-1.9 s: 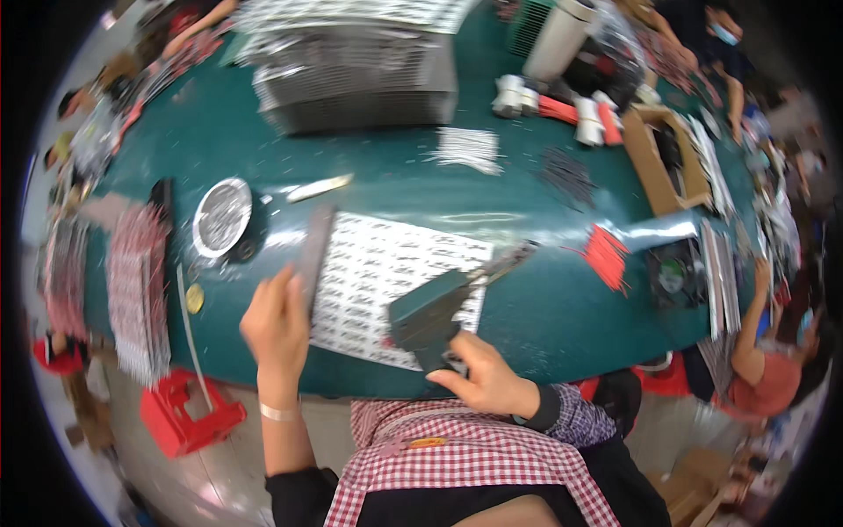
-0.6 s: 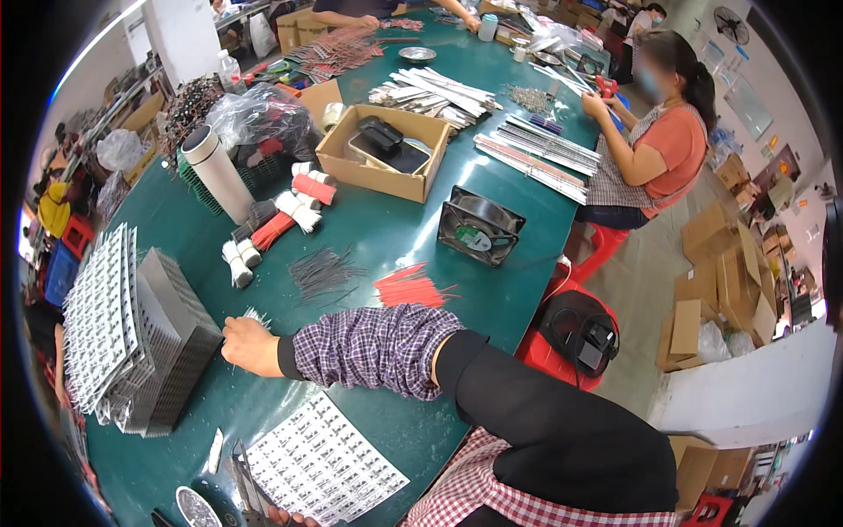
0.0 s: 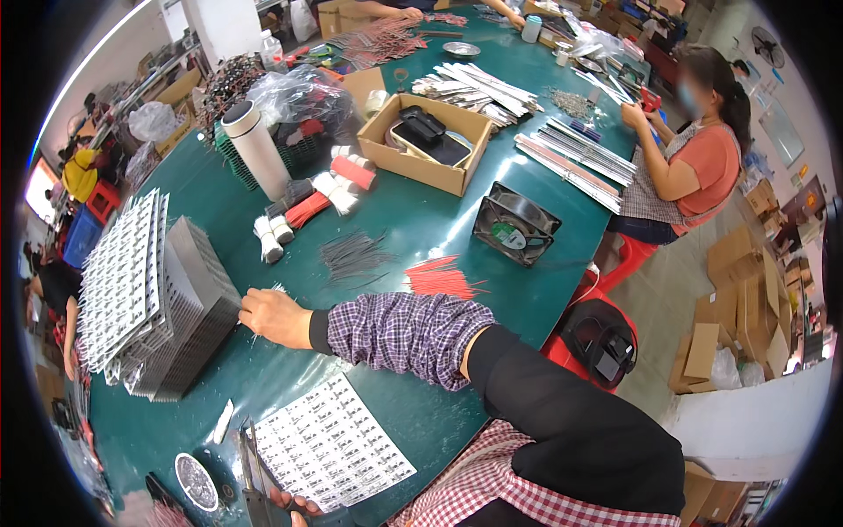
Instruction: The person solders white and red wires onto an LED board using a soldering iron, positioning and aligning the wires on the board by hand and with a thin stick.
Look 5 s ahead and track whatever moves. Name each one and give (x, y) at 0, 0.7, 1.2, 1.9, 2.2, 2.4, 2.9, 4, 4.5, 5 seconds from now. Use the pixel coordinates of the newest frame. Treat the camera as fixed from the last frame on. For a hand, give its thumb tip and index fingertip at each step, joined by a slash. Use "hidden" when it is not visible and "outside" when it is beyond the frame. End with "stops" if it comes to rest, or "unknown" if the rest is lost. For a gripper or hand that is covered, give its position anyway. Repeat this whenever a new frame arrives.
dark green soldering gun: (261, 505) (269, 514) (260, 517) (275, 505) (304, 478) (325, 467) (338, 456) (340, 465) (346, 469) (350, 466)
small bunch of white wires: (250, 321) (215, 312) (289, 317) (337, 347) (350, 374) (352, 375) (353, 374) (353, 375) (358, 382) (358, 381)
left hand: (294, 511)/(280, 496) (293, 519)/(274, 495) (288, 526)/(265, 499) outside/(281, 488) (348, 491)/(306, 470) (357, 477)/(330, 466) (366, 470)/(346, 461) (367, 477)/(346, 468) (370, 481)/(350, 472) (376, 477)/(368, 478)
right hand: (255, 324)/(252, 321) (218, 311)/(211, 306) (325, 340)/(325, 337) (357, 353)/(352, 349) (369, 367)/(351, 366) (376, 369)/(355, 367) (379, 373)/(356, 367) (377, 374)/(356, 367) (383, 380)/(362, 376) (382, 379)/(362, 375)

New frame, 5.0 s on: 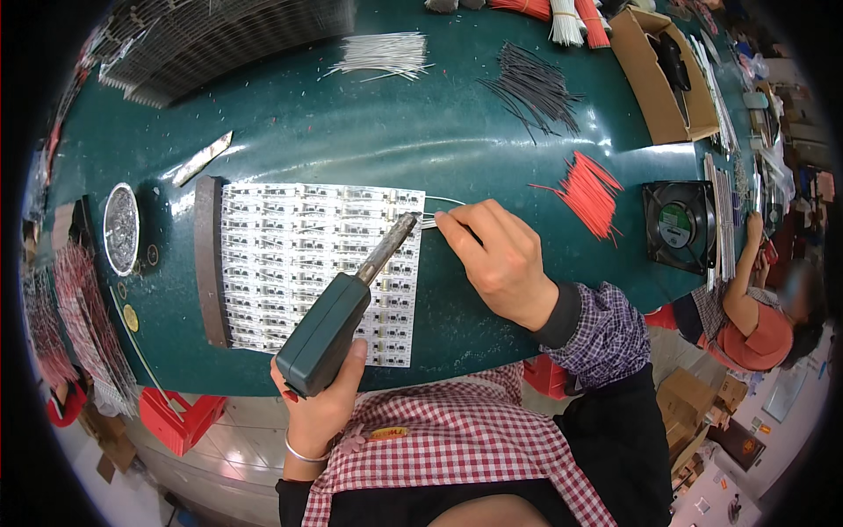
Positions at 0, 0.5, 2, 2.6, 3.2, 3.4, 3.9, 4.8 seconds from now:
dark green soldering gun: (336, 312) (321, 322) (322, 343) (334, 345) (326, 353) (324, 355) (334, 359) (323, 369)
small bunch of white wires: (432, 217) (434, 222) (433, 243) (431, 246) (431, 246) (432, 253) (430, 259) (433, 266)
left hand: (360, 347)/(348, 341) (344, 352)/(324, 327) (347, 370)/(322, 342) (357, 375)/(337, 347) (353, 382)/(333, 359) (348, 380)/(327, 358) (356, 384)/(338, 359) (347, 395)/(331, 372)
right hand: (460, 238)/(447, 216) (460, 242)/(446, 221) (457, 264)/(447, 246) (456, 273)/(445, 251) (455, 269)/(442, 251) (453, 276)/(443, 254) (453, 286)/(443, 266) (454, 289)/(442, 278)

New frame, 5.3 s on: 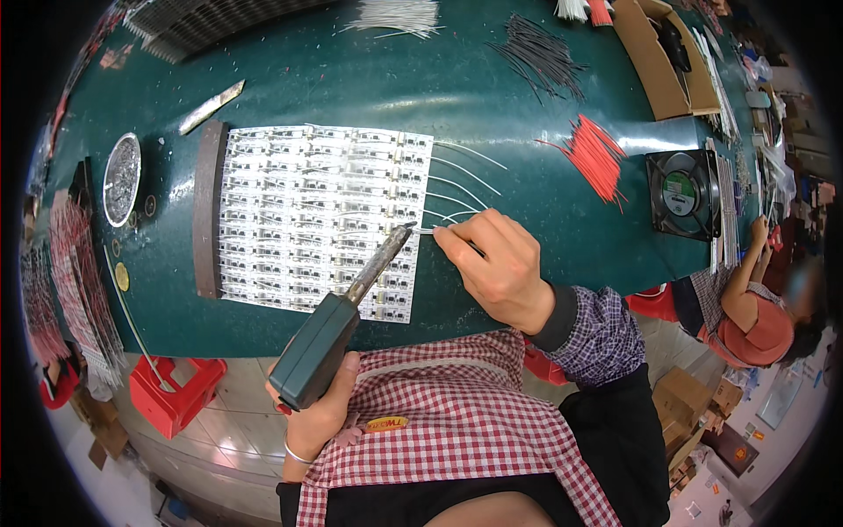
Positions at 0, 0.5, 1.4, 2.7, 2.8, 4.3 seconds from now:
dark green soldering gun: (327, 329) (333, 331) (315, 336) (316, 346) (315, 347) (319, 358)
small bunch of white wires: (436, 221) (437, 224) (452, 268) (437, 254) (438, 255) (431, 269)
left hand: (348, 364)/(329, 332) (354, 360)/(337, 342) (341, 365)/(324, 338) (341, 373)/(327, 350) (339, 373)/(325, 350) (345, 381)/(335, 368)
right hand: (455, 252)/(446, 234) (459, 245)/(445, 233) (483, 278)/(473, 262) (462, 262)/(452, 255) (465, 263)/(455, 256) (453, 273)/(444, 266)

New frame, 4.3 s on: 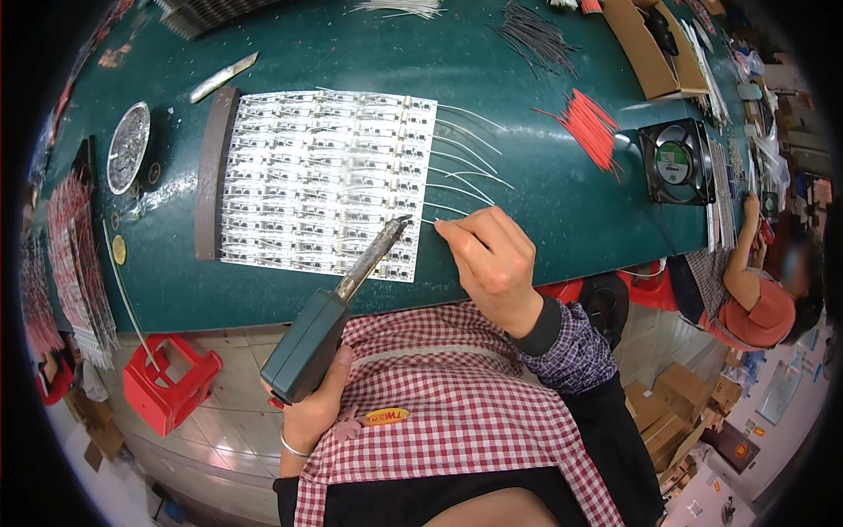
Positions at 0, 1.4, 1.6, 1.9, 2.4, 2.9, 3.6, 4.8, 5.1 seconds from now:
dark green soldering gun: (317, 325) (321, 337) (318, 336) (312, 331) (305, 326) (299, 328) (311, 338) (321, 351) (335, 344)
small bunch of white wires: (436, 220) (429, 226) (432, 226) (463, 177) stops
small bunch of white wires: hidden hidden hidden hidden hidden (392, 5) (426, 249) stops
left hand: (344, 351)/(334, 337) (348, 364)/(335, 346) (346, 362)/(333, 347) (340, 358)/(326, 344) (334, 354)/(319, 332) (329, 354)/(311, 330) (339, 368)/(322, 344) (348, 377)/(331, 355) (353, 369)/(340, 349)
right hand: (456, 236)/(447, 226) (442, 247)/(435, 239) (440, 245)/(436, 238) (481, 190)/(477, 188) (498, 134)/(504, 129) (410, 16)/(404, 9) (446, 254)/(439, 249) (447, 264)/(435, 254) (447, 263)/(435, 255)

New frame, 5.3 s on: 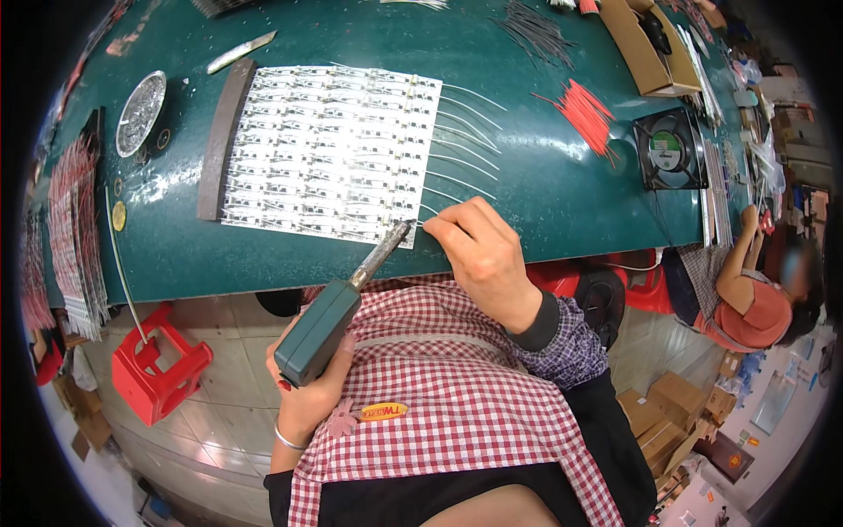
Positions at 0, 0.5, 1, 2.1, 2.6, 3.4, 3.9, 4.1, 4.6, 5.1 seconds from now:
dark green soldering gun: (329, 315) (315, 321) (322, 331) (130, 298) (106, 219) (153, 218) (164, 209) (166, 206) (176, 202) (189, 199)
small bunch of white wires: (421, 223) (422, 222) (419, 238) (430, 236) (452, 241) stops
small bunch of black wires: hidden hidden hidden hidden hidden (521, 26) (518, 25) (517, 25) (514, 22) (477, 42)
left hand: (348, 343)/(336, 321) (338, 345)/(328, 332) (342, 356)/(329, 333) (171, 301)/(140, 283) (140, 220)/(132, 216) (194, 227)/(170, 213) (205, 220)/(177, 203) (208, 218)/(180, 200) (217, 218)/(188, 199) (232, 218)/(199, 193)
right hand: (447, 237)/(436, 224) (444, 234)/(435, 226) (437, 246)/(434, 239) (447, 251)/(441, 243) (568, 110)/(572, 106) (534, 41)/(530, 39) (530, 35)/(527, 28) (531, 32)/(528, 30) (528, 31)/(525, 22) (506, 54)/(505, 51)

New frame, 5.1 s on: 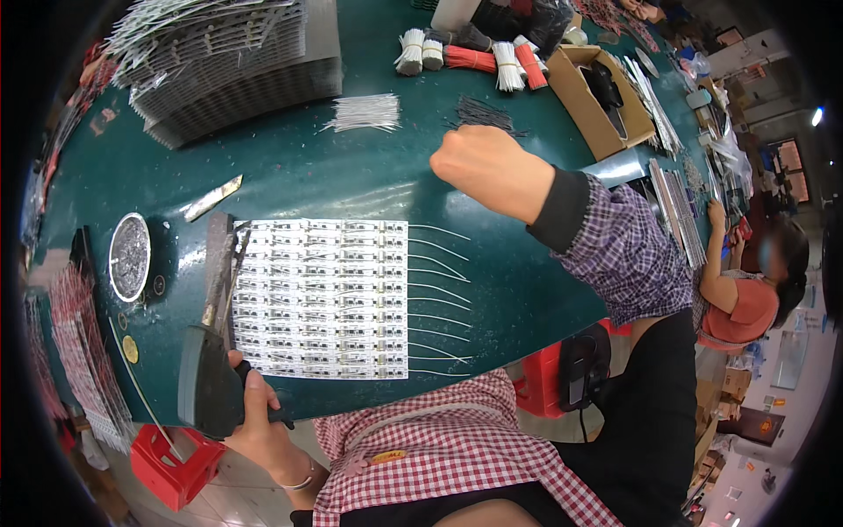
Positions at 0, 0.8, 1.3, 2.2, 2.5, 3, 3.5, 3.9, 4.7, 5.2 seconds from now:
dark green soldering gun: (208, 361) (223, 345) (243, 336) (334, 321) (339, 321) (315, 326) (322, 335) (334, 335) (320, 351) (332, 353)
small bunch of black wires: (435, 165) (444, 189) (446, 184) (413, 237) (412, 238) (414, 237) (415, 249) (413, 250) (415, 261) (413, 264)
left hand: (252, 375)/(215, 352) (270, 366)/(236, 341) (293, 361)/(251, 326) (354, 353)/(332, 326) (356, 355)/(339, 333) (350, 354)/(327, 336) (351, 361)/(331, 350) (359, 363)/(344, 353) (349, 372)/(330, 361) (355, 380)/(339, 373)
right hand: (463, 171)/(462, 170) (470, 184)/(472, 185) (469, 197)/(469, 192) (442, 245)/(424, 229) (443, 248)/(423, 230) (443, 248)/(424, 229) (441, 259)/(426, 241) (438, 259)/(423, 243) (440, 268)/(427, 252) (437, 273)/(424, 258)

